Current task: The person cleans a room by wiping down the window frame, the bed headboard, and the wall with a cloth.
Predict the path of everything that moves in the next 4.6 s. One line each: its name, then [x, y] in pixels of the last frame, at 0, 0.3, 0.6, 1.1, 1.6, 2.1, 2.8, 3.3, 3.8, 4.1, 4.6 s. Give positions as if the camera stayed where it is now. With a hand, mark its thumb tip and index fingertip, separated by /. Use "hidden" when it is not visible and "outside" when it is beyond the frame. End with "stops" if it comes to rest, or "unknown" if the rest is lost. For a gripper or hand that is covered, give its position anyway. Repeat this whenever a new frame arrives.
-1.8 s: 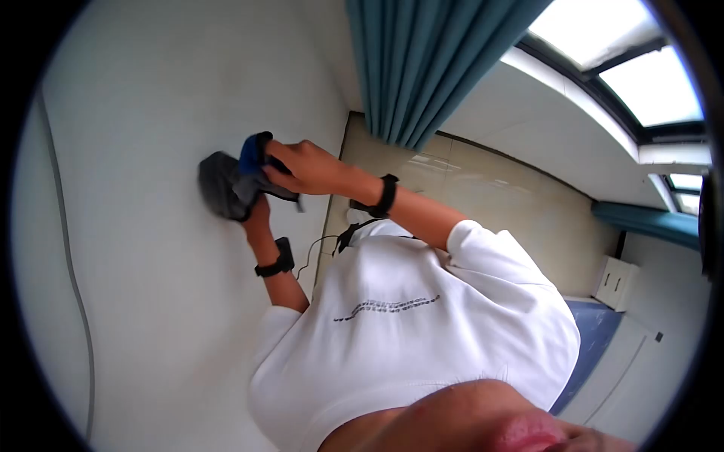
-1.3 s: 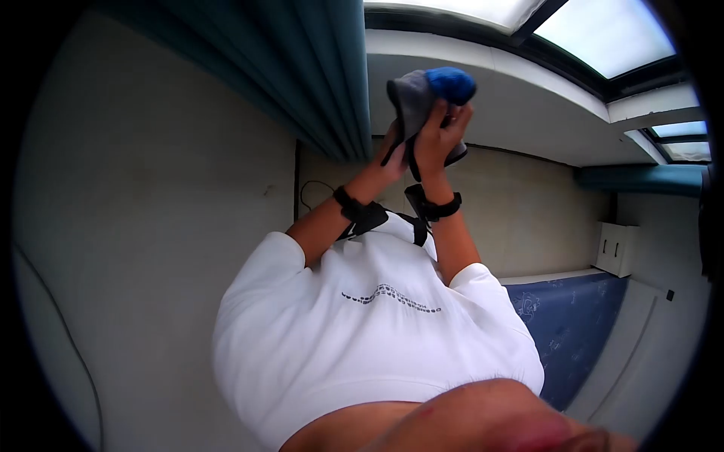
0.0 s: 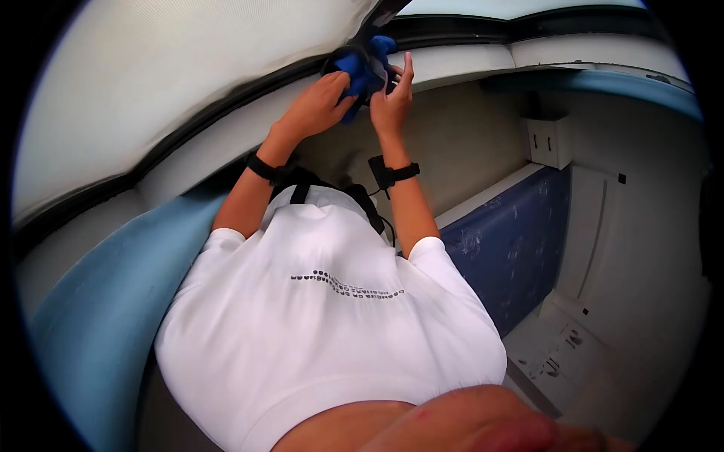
blue and gray cleaning cloth: [362, 72] [344, 80] [399, 49] [488, 55] [365, 88] [466, 55] [437, 53] [381, 63] [431, 73] [489, 61] [517, 62]
left hand: [354, 94]/[344, 86] [332, 116]/[331, 110] [358, 101]/[364, 80] [360, 95]/[364, 76] [476, 203]/[502, 147] [509, 379]/[566, 318] [572, 392]/[634, 321] [371, 102]/[374, 81] [424, 96]/[431, 55] [478, 75]/[485, 44] [504, 71]/[517, 53]
right hand: [379, 73]/[400, 50] [342, 93]/[348, 69] [409, 64]/[411, 42] [491, 61]/[493, 50] [383, 95]/[369, 80] [474, 65]/[466, 49] [437, 56]/[436, 43] [381, 77]/[385, 55] [437, 99]/[435, 65] [496, 83]/[502, 61] [520, 79]/[527, 61]

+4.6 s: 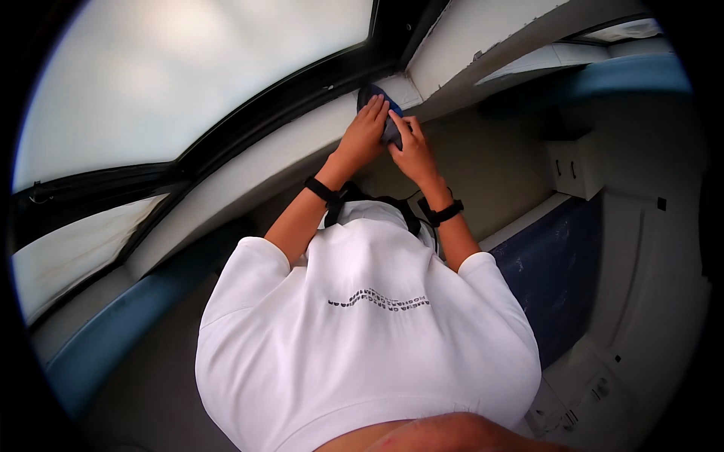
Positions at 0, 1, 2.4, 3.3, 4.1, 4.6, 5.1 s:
blue and gray cleaning cloth: [385, 114] [458, 129] [584, 60] [591, 59] [605, 57] stops
left hand: [375, 134]/[387, 99] [451, 141]/[455, 113] [572, 63]/[581, 53] [588, 66]/[588, 56] [603, 67]/[605, 53] [605, 68]/[606, 55] [606, 65]/[610, 58]
right hand: [392, 140]/[392, 109] [482, 147]/[473, 129] [589, 66]/[593, 57] [593, 64]/[593, 55] [609, 62]/[607, 56] [625, 66]/[620, 61] [622, 70]/[615, 61]

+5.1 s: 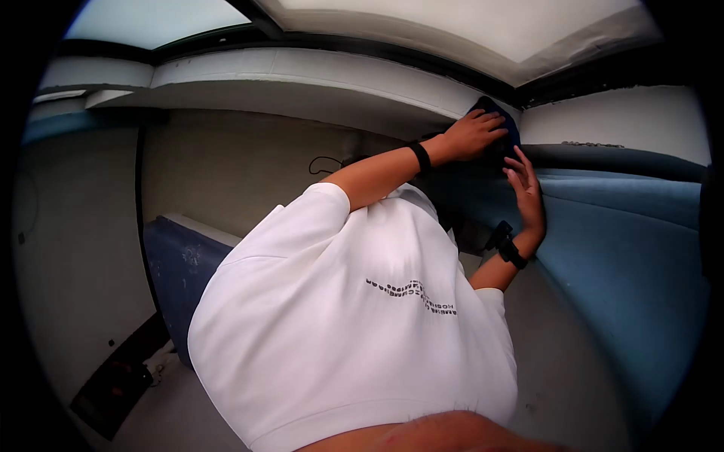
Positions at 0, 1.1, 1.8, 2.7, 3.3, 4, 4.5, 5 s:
blue and gray cleaning cloth: [498, 128] [284, 80] [218, 64] [316, 92] [284, 86] [282, 70] [259, 59] [331, 69]
left hand: [488, 146]/[513, 138] [267, 76]/[271, 63] [206, 65]/[207, 55] [318, 116]/[322, 96] [281, 105]/[290, 87] [289, 85]/[282, 64] [268, 78]/[253, 60] [326, 100]/[324, 68]
right hand: [519, 175]/[523, 153] [278, 108]/[284, 78] [229, 71]/[221, 57] [331, 121]/[313, 72] [287, 92]/[270, 71] [281, 71]/[272, 54] [259, 68]/[253, 52] [336, 93]/[323, 53]

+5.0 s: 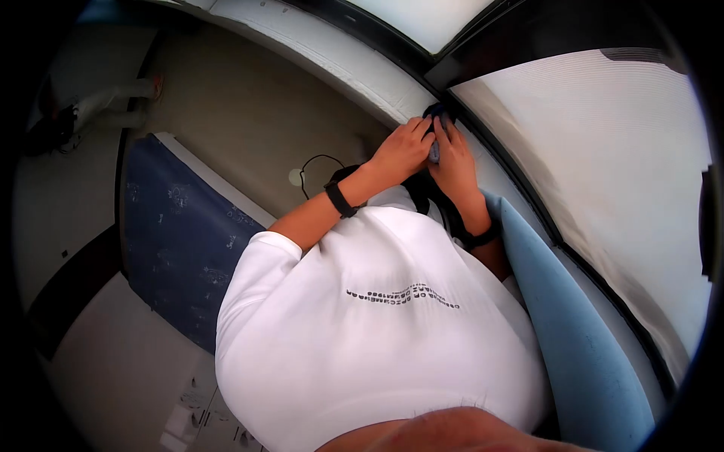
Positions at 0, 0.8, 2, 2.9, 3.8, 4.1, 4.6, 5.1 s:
blue and gray cleaning cloth: [436, 132] [457, 136] [242, 11] [256, 7] outside outside outside outside
left hand: [421, 155]/[431, 129] [434, 142]/[443, 138] [234, 31]/[242, 12] [244, 26]/[262, 7] outside [281, 3]/outside outside [256, 2]/[259, 0]
right hand: [432, 154]/[436, 117] [443, 137]/[460, 122] [238, 22]/[237, 4] [247, 18]/[256, 1] outside outside outside outside

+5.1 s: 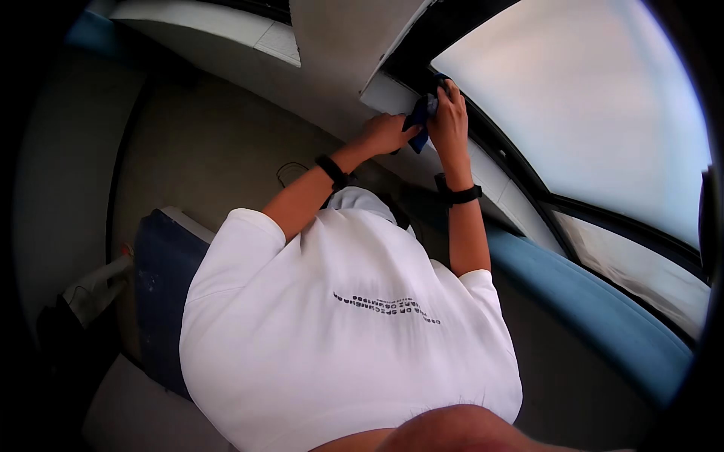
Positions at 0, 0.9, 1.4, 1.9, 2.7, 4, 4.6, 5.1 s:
blue and gray cleaning cloth: [427, 112] [449, 164] [432, 159] [326, 170] [189, 11] [146, 14] [208, 27] [189, 21]
left hand: [416, 128]/[403, 119] [423, 160]/[433, 159] [416, 161]/[406, 172] [313, 161]/[312, 153] [195, 22]/outside [139, 21]/[147, 2] [198, 31]/[216, 15] [183, 32]/[195, 10]
right hand: [438, 109]/[439, 83] [444, 182]/[448, 154] [441, 161]/[441, 145] [330, 166]/[342, 154] [204, 20]/[189, 10] [147, 23]/[144, 12] [215, 37]/[212, 24] [191, 27]/[194, 14]

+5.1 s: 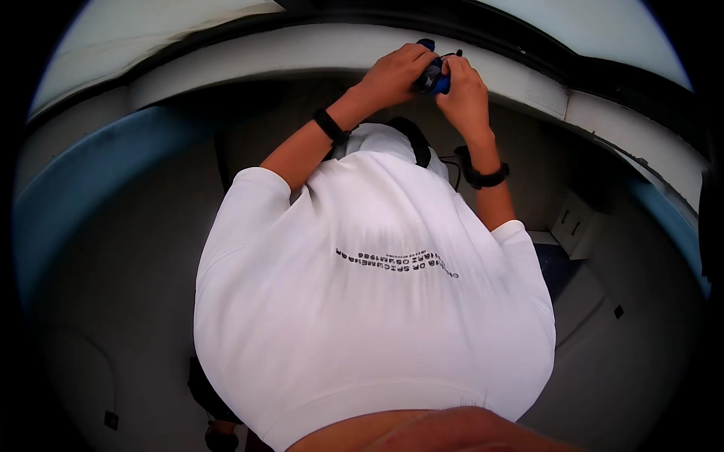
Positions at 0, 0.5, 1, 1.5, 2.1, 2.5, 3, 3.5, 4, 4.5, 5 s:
blue and gray cleaning cloth: [433, 72] [278, 69] [397, 66] [264, 65] [155, 99] [194, 86] [214, 74] [163, 89] [184, 83] [156, 91] [170, 98]
left hand: [421, 84]/[438, 56] [283, 84]/[257, 57] [383, 88]/[387, 50] [264, 87]/[252, 60] [168, 110]/[151, 103] [191, 100]/[178, 86] [214, 87]/[204, 61] [162, 107]/[157, 85] [171, 94]/[176, 76] [153, 98]/[151, 84] [173, 103]/[164, 88]
right hand: [448, 84]/[450, 68] [296, 75]/[283, 62] [396, 76]/[402, 62] [267, 79]/[256, 64] [153, 101]/[144, 97] [215, 94]/[200, 88] [230, 82]/[215, 75] [170, 98]/[161, 88] [195, 94]/[187, 79] [168, 103]/[159, 91] [187, 104]/[176, 101]

